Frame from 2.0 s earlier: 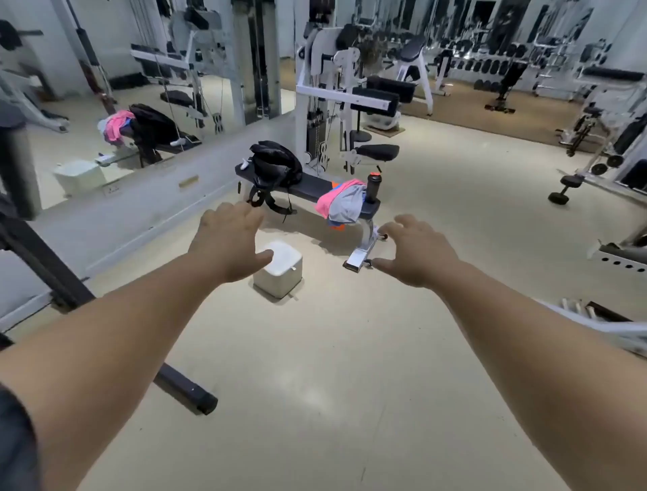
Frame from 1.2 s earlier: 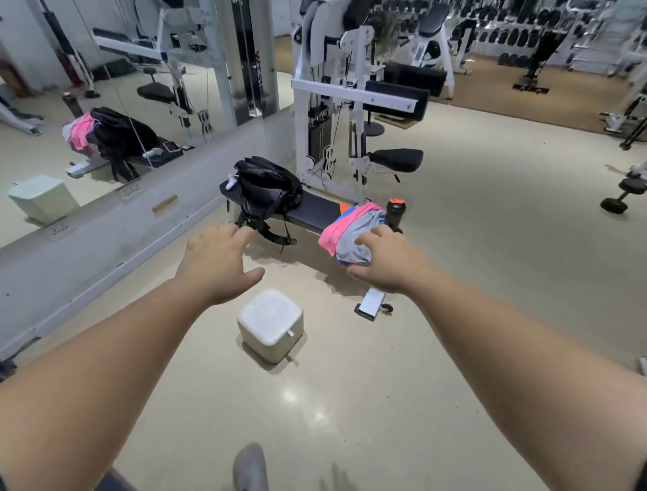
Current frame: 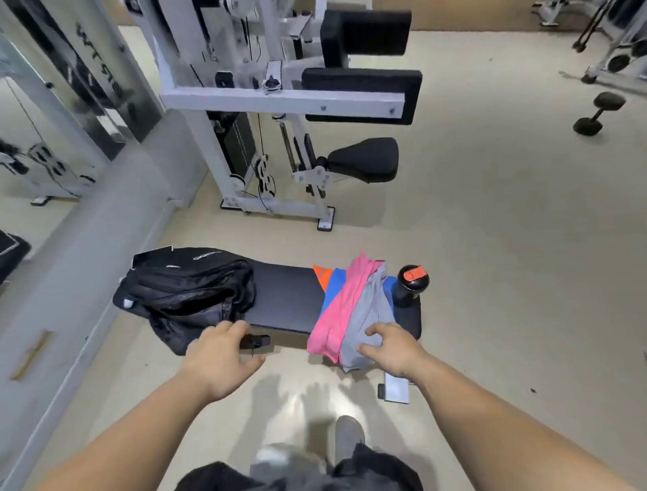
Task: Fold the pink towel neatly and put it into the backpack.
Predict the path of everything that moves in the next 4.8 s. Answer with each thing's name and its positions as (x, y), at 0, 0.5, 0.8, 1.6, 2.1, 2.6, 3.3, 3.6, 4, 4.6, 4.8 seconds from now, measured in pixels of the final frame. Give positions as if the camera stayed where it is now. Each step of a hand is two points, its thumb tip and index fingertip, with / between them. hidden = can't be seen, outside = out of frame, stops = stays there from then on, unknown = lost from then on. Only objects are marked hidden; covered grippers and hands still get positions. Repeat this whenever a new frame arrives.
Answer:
pink towel: (341, 306) (341, 306) (341, 306) (346, 306) (338, 312) (325, 315) (296, 346) (284, 366) (293, 375) (308, 341) (317, 342)
left hand: (264, 356)/(250, 335) (284, 295)/(282, 285) (308, 296)/(307, 289) (347, 296)/(344, 295) (337, 297)/(340, 297) (328, 303)/(331, 301) (302, 329)/(300, 329) (295, 353)/(295, 344) (299, 351)/(295, 347) (288, 306)/(283, 309) (297, 317)/(291, 319)
right hand: (359, 347)/(367, 332) (331, 322)/(344, 319) (336, 301)/(348, 296) (346, 307)/(350, 298) (341, 317)/(348, 303) (347, 312)/(349, 297) (308, 332)/(312, 331) (303, 341)/(298, 343) (308, 348)/(313, 350) (355, 338)/(365, 343) (360, 340)/(357, 337)

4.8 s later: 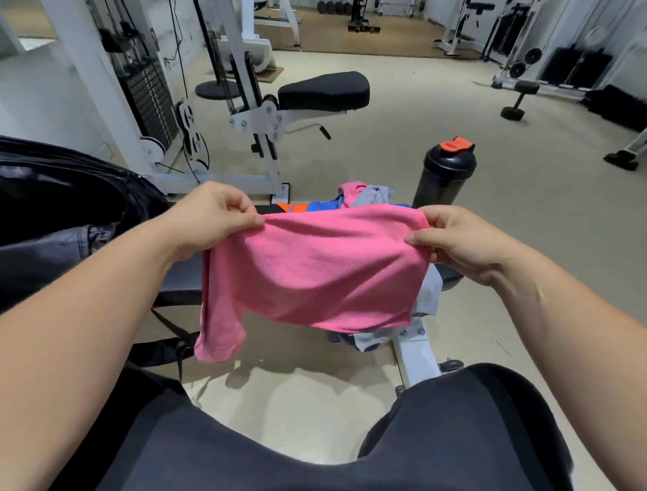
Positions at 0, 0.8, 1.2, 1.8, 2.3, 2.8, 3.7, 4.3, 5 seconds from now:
pink towel: (313, 270) (323, 235) (319, 249) (315, 241) (317, 235) (316, 223) (306, 241) (271, 232) (291, 234)
left hand: (265, 223)/(253, 229) (298, 153)/(289, 154) (304, 184)/(294, 177) (256, 257)/(241, 243) (231, 247)/(227, 252) (241, 211)/(239, 190) (222, 244)/(223, 240) (178, 256)/(173, 240) (243, 243)/(231, 233)
right hand: (405, 242)/(398, 236) (402, 158)/(396, 164) (366, 183)/(387, 168) (330, 236)/(349, 205) (298, 258)/(303, 232) (260, 227)/(253, 201) (300, 202)/(288, 197) (235, 163)/(231, 153) (269, 172)/(261, 165)

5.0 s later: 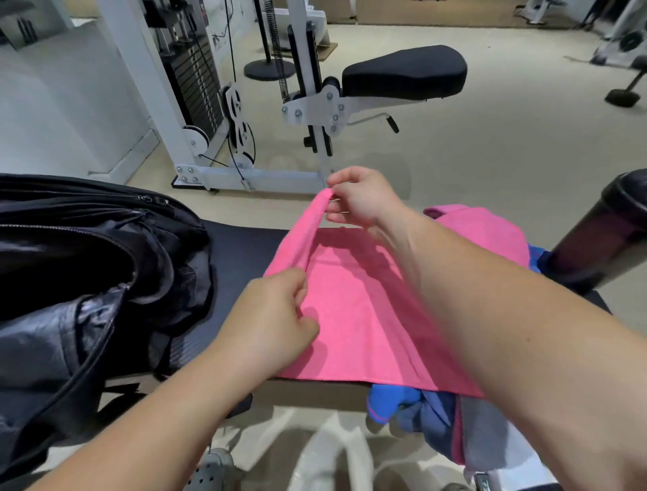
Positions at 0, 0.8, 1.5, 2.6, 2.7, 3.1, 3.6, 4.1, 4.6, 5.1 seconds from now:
pink towel: (374, 304) (388, 311) (409, 298) (441, 314) (443, 304) (434, 291) (420, 288) (310, 301) (304, 306) (304, 310)
left hand: (303, 316)/(288, 308) (286, 345)/(294, 345) (383, 346)/(377, 352) (378, 332)/(360, 342) (355, 341)/(338, 337) (358, 357)/(357, 325) (329, 366)/(344, 358) (218, 370)/(212, 361) (352, 380)/(323, 365) (343, 393)/(346, 363)
right hand: (338, 195)/(330, 186) (329, 248)/(321, 227) (378, 218)/(373, 219) (440, 245)/(449, 219) (384, 270)/(391, 246) (332, 256)/(340, 245) (313, 234)/(337, 218) (212, 261)/(230, 238) (366, 284)/(368, 272) (347, 298)/(353, 273)

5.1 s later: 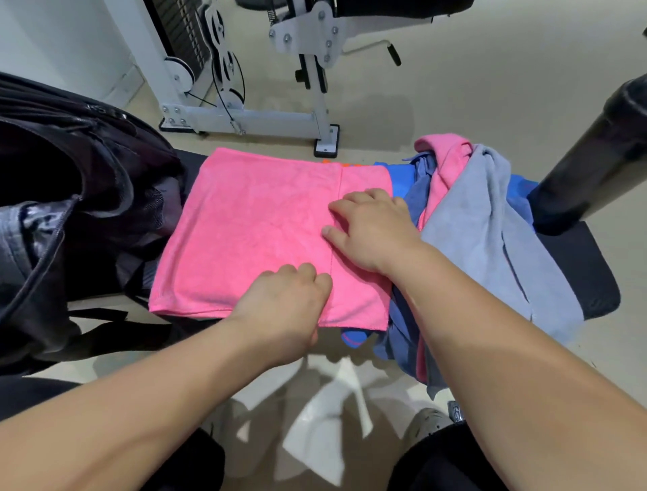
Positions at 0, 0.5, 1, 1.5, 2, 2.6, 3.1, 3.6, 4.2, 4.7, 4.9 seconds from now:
pink towel: (278, 238) (278, 234) (293, 234) (290, 230) (301, 245) (308, 275) (312, 277) (305, 275) (309, 248) (325, 195) (320, 206)
left hand: (314, 316)/(319, 288) (303, 303)/(294, 296) (366, 317)/(360, 311) (364, 264)/(338, 269) (317, 299)/(294, 239) (287, 268)/(275, 218) (243, 211)/(237, 199) (228, 206)/(230, 199) (227, 147)/(219, 150) (240, 122)/(234, 115) (219, 150)/(229, 140)
right hand: (323, 226)/(333, 204) (314, 215)/(324, 190) (370, 221)/(380, 197) (349, 227)/(361, 189) (316, 314)/(324, 246) (335, 272)/(367, 245) (383, 196)/(382, 197) (381, 200)/(378, 195) (401, 159)/(401, 152) (415, 127)/(416, 121) (420, 161)/(423, 152)

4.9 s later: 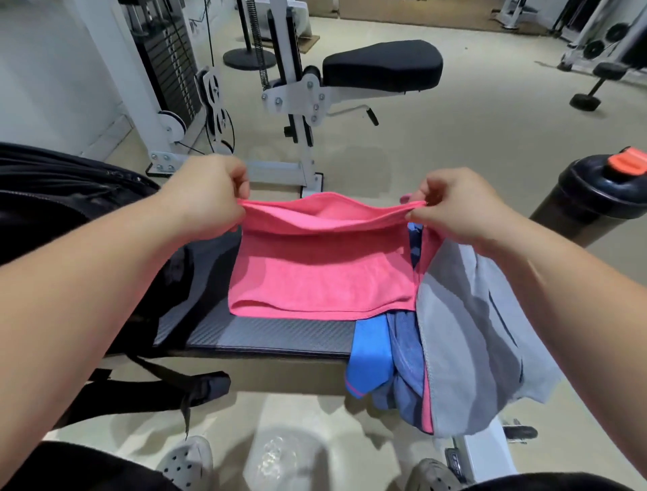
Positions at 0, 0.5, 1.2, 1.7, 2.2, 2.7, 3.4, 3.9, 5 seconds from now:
pink towel: (326, 261) (325, 277) (320, 274) (317, 279) (293, 276) (293, 276) (338, 281) (335, 281) (300, 321)
left hand: (231, 210)/(241, 201) (227, 303)/(236, 305) (275, 282)/(259, 248) (259, 274)/(260, 245) (245, 270)/(245, 230) (251, 279)/(258, 218) (369, 284)/(362, 243) (368, 283)/(357, 249) (288, 321)/(282, 269)
right hand: (413, 220)/(416, 214) (413, 292)/(420, 298) (327, 291)/(342, 248) (327, 292)/(341, 250) (292, 279)/(309, 241) (296, 297)/(320, 260) (378, 294)/(370, 255) (384, 278)/(371, 263) (314, 342)/(316, 302)

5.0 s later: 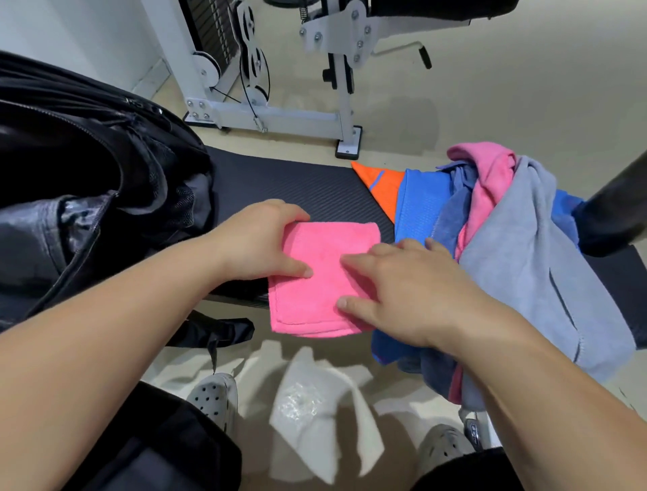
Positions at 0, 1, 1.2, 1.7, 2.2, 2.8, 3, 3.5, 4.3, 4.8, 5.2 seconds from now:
pink towel: (323, 276) (340, 235) (340, 251) (335, 255) (337, 259) (335, 278) (324, 290) (209, 266) (55, 313) outside (46, 183)
black backpack: (93, 187) (93, 187) (93, 187) (93, 187) (93, 187) (93, 187) (93, 187) (93, 187) (60, 147) (88, 144) (99, 166)
left hand: (311, 276)/(309, 221) (316, 230)/(326, 194) (320, 268)/(325, 220) (321, 275)/(319, 253) (338, 266)/(349, 220) (335, 291)/(340, 235) (331, 301)/(338, 209) (211, 267)/(245, 192) (42, 312)/(67, 194) outside/(24, 175) (48, 171)/(62, 117)
right hand: (336, 299)/(342, 257) (354, 264)/(361, 214) (369, 289)/(357, 245) (360, 309)/(351, 281) (356, 250)/(352, 247) (345, 279)/(347, 238) (337, 275)/(340, 213) (247, 247)/(244, 179) outside outside outside

